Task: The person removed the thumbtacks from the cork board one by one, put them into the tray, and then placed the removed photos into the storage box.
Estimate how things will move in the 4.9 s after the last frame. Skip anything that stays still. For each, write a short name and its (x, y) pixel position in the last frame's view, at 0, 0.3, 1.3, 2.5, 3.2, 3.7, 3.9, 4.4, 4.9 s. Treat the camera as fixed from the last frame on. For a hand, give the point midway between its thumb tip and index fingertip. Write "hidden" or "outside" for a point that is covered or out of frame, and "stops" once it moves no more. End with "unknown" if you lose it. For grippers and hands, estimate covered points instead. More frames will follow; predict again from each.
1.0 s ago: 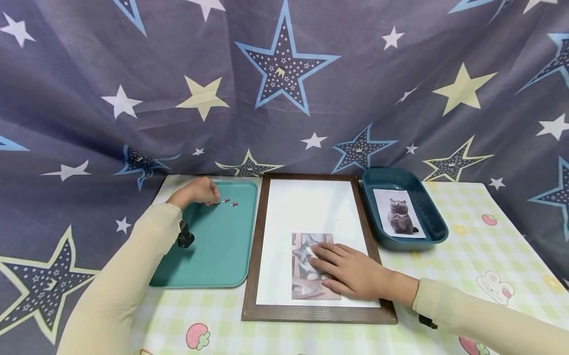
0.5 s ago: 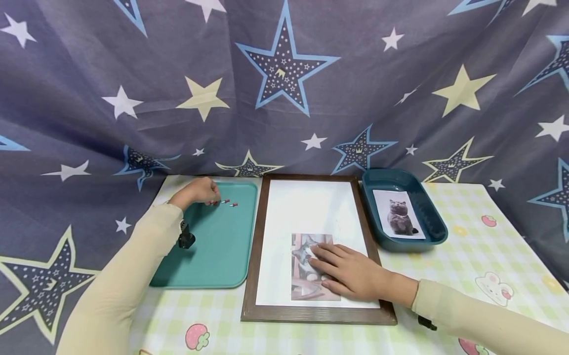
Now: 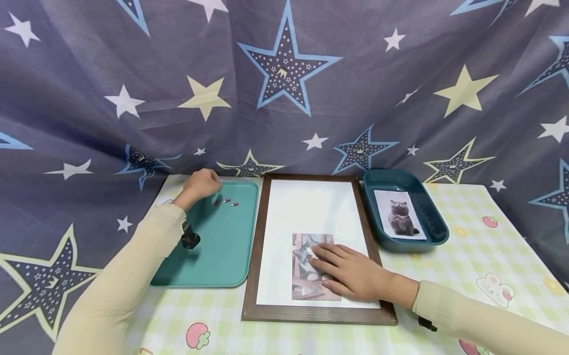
left hand: (210, 185) (226, 172) (268, 203) (283, 222) (285, 225) stops

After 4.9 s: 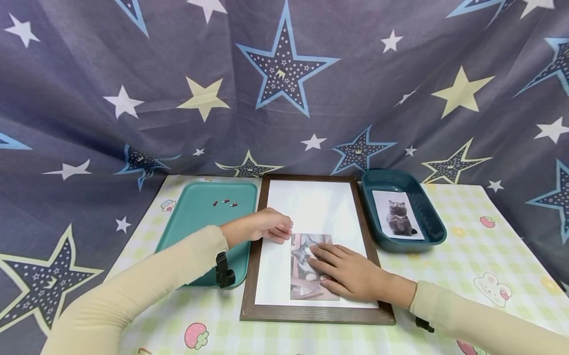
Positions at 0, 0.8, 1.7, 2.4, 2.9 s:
left hand: (285, 226) (288, 238) (290, 247) stops

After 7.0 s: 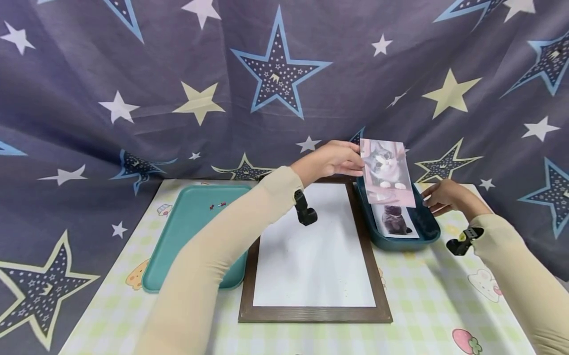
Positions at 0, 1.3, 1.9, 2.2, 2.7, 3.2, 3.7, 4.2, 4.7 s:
pink photo of a grey and white cat: (388, 173) (392, 187) (391, 196) (390, 199) (392, 202) (393, 204) stops
left hand: (355, 159) (370, 173) (365, 184) (363, 184) (368, 187) (366, 188) (365, 187) (371, 181) (366, 174)

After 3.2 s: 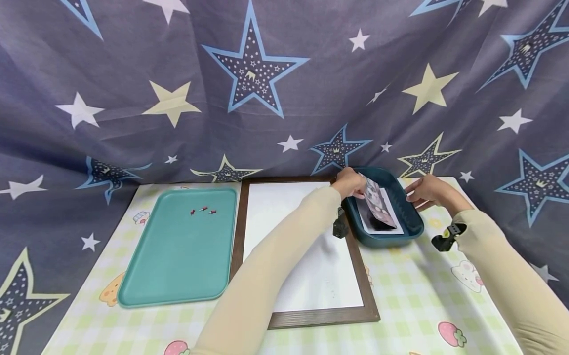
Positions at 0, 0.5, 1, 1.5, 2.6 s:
left hand: (350, 186) (350, 185) (355, 178) (350, 172) (350, 176)

